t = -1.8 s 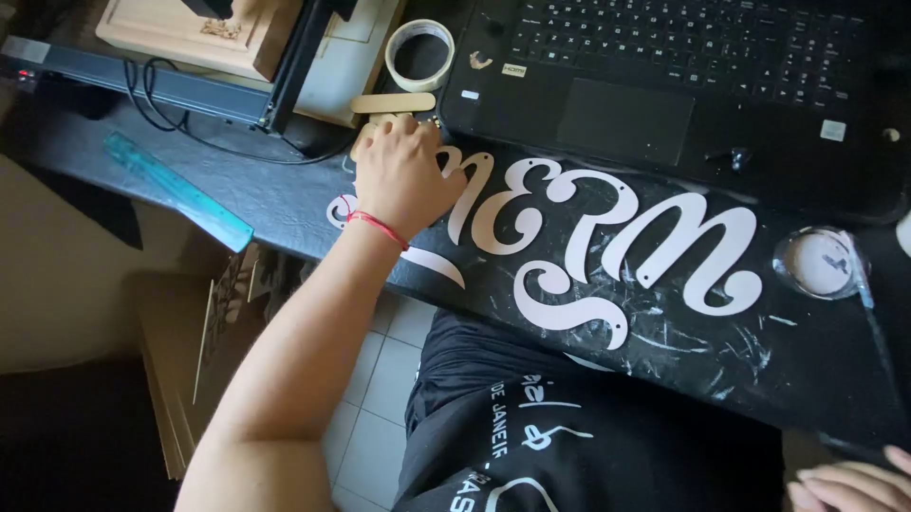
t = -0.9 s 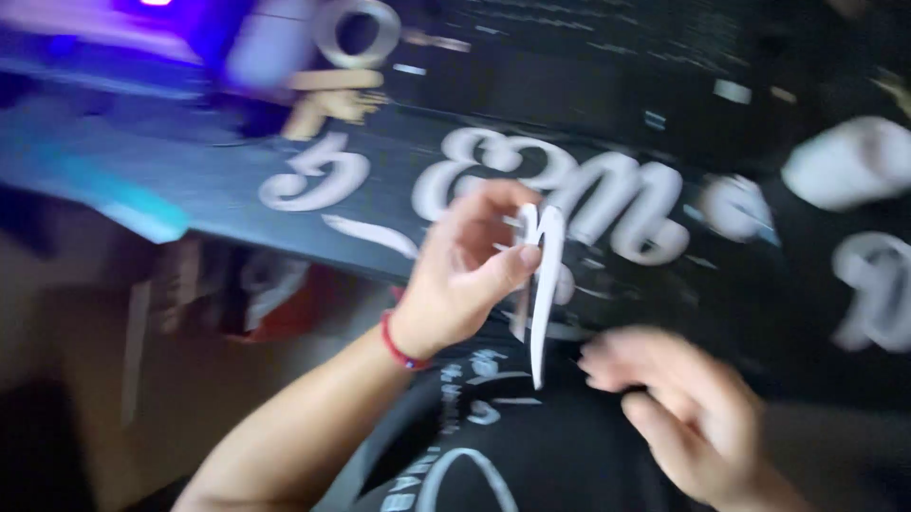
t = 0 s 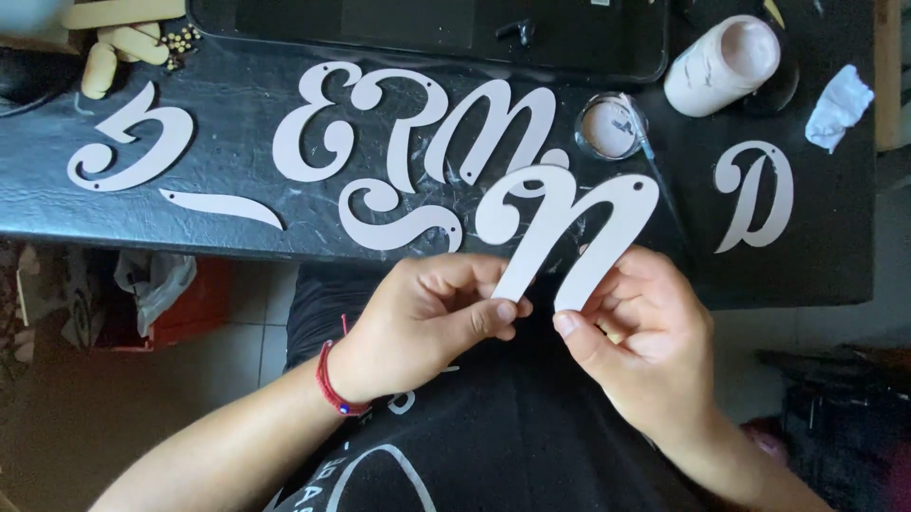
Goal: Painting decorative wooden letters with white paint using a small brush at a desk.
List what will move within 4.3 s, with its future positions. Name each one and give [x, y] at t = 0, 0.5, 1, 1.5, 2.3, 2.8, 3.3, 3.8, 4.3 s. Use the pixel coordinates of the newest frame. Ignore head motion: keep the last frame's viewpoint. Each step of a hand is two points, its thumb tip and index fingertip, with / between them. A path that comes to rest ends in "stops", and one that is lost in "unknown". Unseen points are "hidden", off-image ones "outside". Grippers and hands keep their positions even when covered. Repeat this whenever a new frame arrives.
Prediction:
white wooden letter N: [567, 230] [566, 255] [555, 251] [514, 283] [604, 223] [555, 220] [519, 217] [549, 220] [553, 222]
small paintbrush with dark handle: [652, 161] [652, 161] [652, 161] [652, 161] outside [896, 34] [909, 75] [878, 10] [862, 5]
left hand: [514, 311]/[520, 311] [517, 329]/[520, 332] [507, 328]/[508, 330] [498, 331]/[516, 327] [582, 261]/[599, 258] unknown
right hand: [560, 322]/[589, 258] [640, 199]/[645, 192] [543, 319]/[647, 202] [583, 278]/[617, 211] outside [853, 21]/[837, 16] [861, 58]/[852, 52] [809, 19]/[826, 1] [799, 21]/[803, 11]

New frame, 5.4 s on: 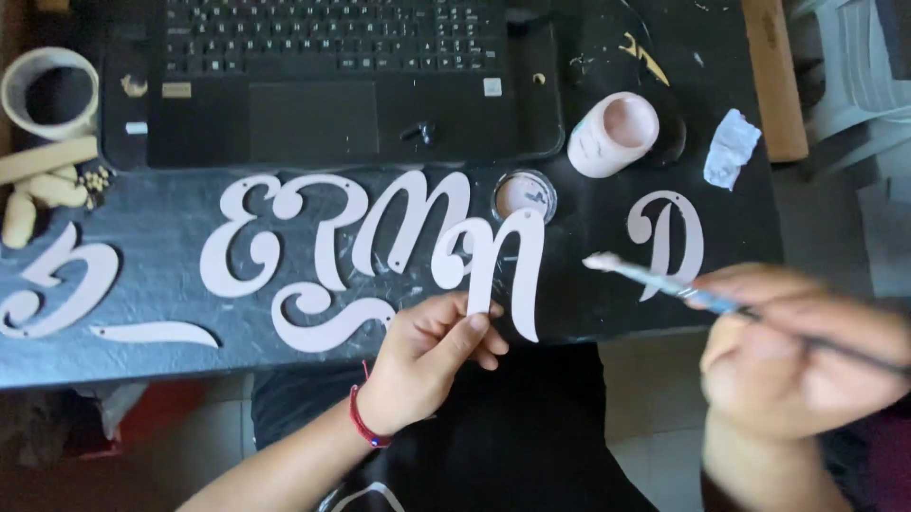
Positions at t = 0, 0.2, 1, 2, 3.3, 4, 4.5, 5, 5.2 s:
white wooden letter N: [494, 263] [492, 267] [482, 268] [479, 263] [469, 254] [475, 261] stops
small paintbrush with dark handle: [754, 316] [730, 348] [662, 395] [668, 410] [672, 444] [663, 365] [644, 364] [632, 375] [641, 412]
left hand: [481, 319]/[500, 317] [480, 325]/[499, 326] [466, 337]/[490, 332] [464, 330]/[487, 330] [454, 332]/[481, 329] [455, 337]/[478, 335] stops
right hand: [771, 322]/[793, 304] [691, 338]/[728, 313] [623, 360]/[647, 347] [630, 380]/[656, 371] [655, 436]/[674, 412] [662, 369]/[684, 346] [634, 359]/[653, 338] [614, 356]/[631, 346] [617, 393]/[629, 377]

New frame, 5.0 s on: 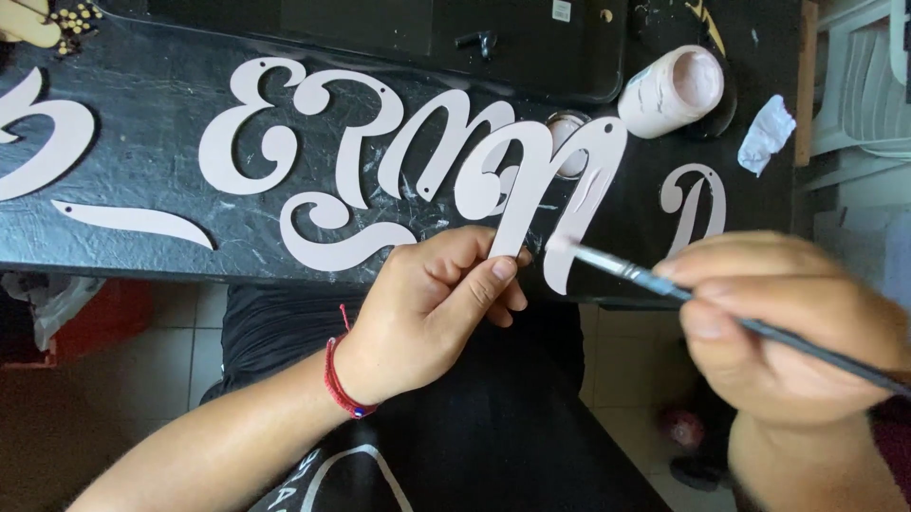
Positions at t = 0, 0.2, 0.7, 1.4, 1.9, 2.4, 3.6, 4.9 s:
white wooden letter N: [542, 185] [540, 188] [545, 193] [548, 199] [544, 218] [540, 224] [530, 221] [530, 228]
small paintbrush with dark handle: [733, 317] [734, 356] [744, 357] [745, 361] [828, 274] [848, 238] [812, 314] [778, 320]
left hand: [509, 265]/[524, 275] [507, 263]/[522, 273] [510, 266]/[525, 280] [510, 270]/[525, 281] [512, 288]/[526, 294] [507, 293]/[520, 303] [496, 289]/[512, 301] [495, 295]/[510, 310]
right hand: [695, 302]/[716, 293] [686, 341]/[705, 325] [711, 345]/[727, 330] [691, 342]/[707, 325] [792, 261]/[833, 268] [797, 238]/[862, 239] [798, 332]/[834, 329] [701, 299]/[750, 297]

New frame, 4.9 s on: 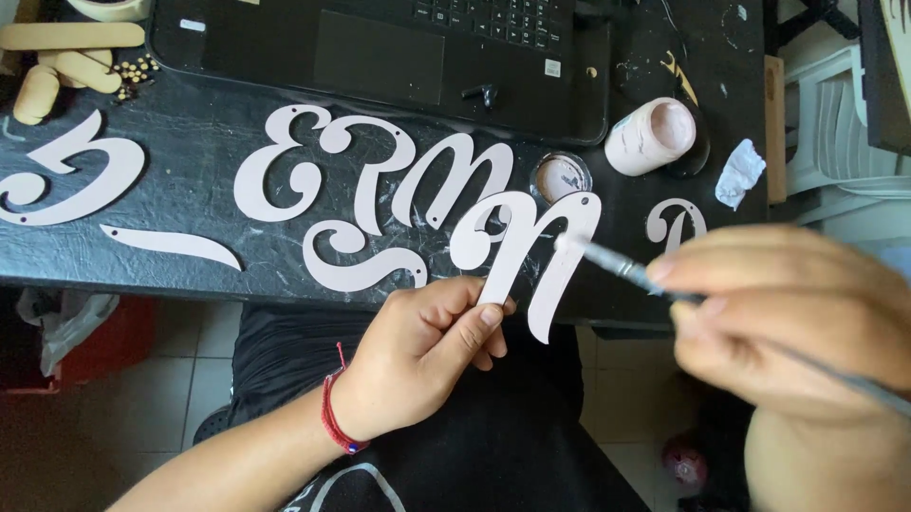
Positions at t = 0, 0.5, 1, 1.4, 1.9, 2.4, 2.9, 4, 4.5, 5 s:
small paintbrush with dark handle: [733, 323] [752, 327] [756, 343] [766, 317] [772, 295] [714, 350] [726, 365] [782, 370] [801, 342] [778, 384]
left hand: [496, 310]/[509, 325] [495, 315]/[507, 332] [491, 314]/[502, 333] [493, 316]/[500, 338] [496, 319]/[501, 342] [499, 315]/[512, 330] [500, 315]/[515, 329] [501, 319]/[513, 330] [502, 319]/[507, 338] [496, 324]/[510, 328]
right hand: [672, 308]/[710, 304] [678, 317]/[714, 312] [687, 331]/[740, 323] [723, 298]/[772, 298] [726, 281]/[769, 283] [680, 339]/[733, 349] [696, 351]/[752, 363] [733, 347]/[818, 357] [758, 321]/[816, 315] [723, 355]/[757, 350]

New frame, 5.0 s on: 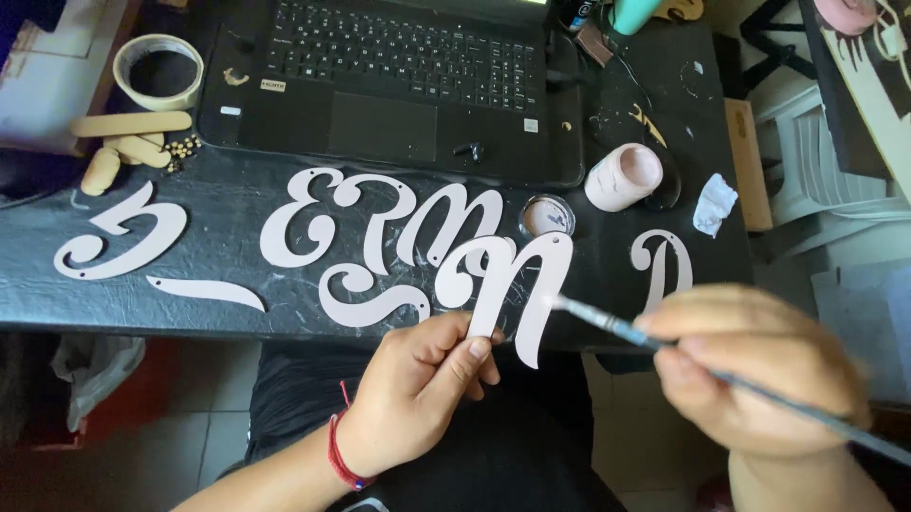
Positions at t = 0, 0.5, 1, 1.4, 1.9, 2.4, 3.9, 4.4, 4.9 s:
small paintbrush with dark handle: [719, 373] [655, 416] [658, 412] [680, 402] [664, 429] [658, 443] [687, 405] [699, 359] [652, 372]
left hand: [484, 343]/[499, 348] [478, 341]/[493, 345] [475, 342]/[491, 345] [476, 345]/[491, 346] [475, 348]/[491, 354] [475, 350]/[479, 372] [476, 348]/[490, 357] [478, 343]/[504, 339] [487, 348]/[507, 339]
right hand: [672, 352]/[699, 345] [621, 420]/[648, 404] [628, 419]/[660, 407] [646, 411]/[677, 396] [624, 438]/[653, 422] [622, 460]/[649, 436] [644, 401]/[672, 378] [681, 366]/[730, 360] [613, 344]/[642, 340]

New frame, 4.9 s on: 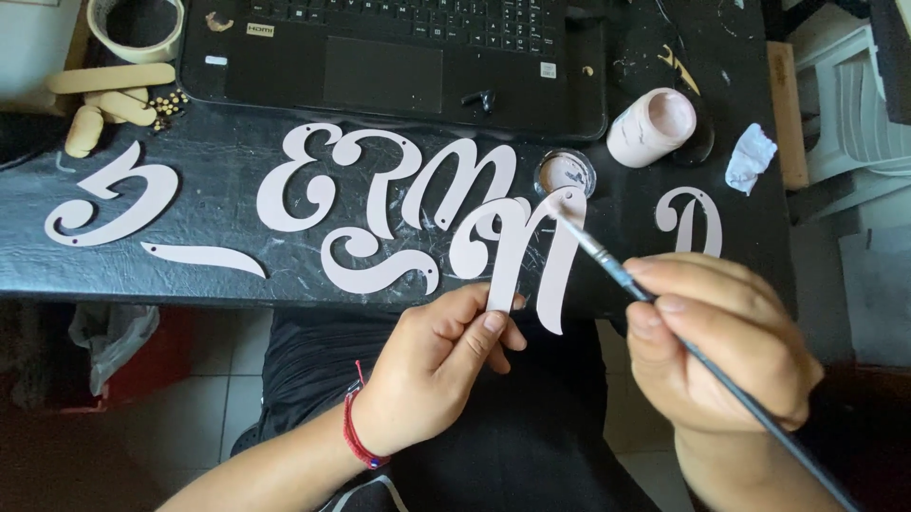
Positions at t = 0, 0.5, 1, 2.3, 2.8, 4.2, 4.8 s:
white wooden letter N: [521, 252] [524, 250] [514, 255] [523, 254] [519, 256] [527, 270] [531, 280]
small paintbrush with dark handle: [690, 346] [688, 361] [648, 354] [664, 368] [752, 345] [694, 361] [707, 334]
left hand: [500, 318]/[521, 308] [500, 317]/[518, 319] [491, 317]/[499, 349] [489, 319]/[497, 351] [487, 319]/[495, 352] [483, 332]/[485, 363] [482, 339]/[480, 369]
right hand: [644, 315]/[679, 310] [635, 335]/[653, 329] [600, 342]/[638, 331] [613, 350]/[632, 335] [699, 318]/[730, 303] [606, 331]/[625, 328] [642, 322]/[668, 324]

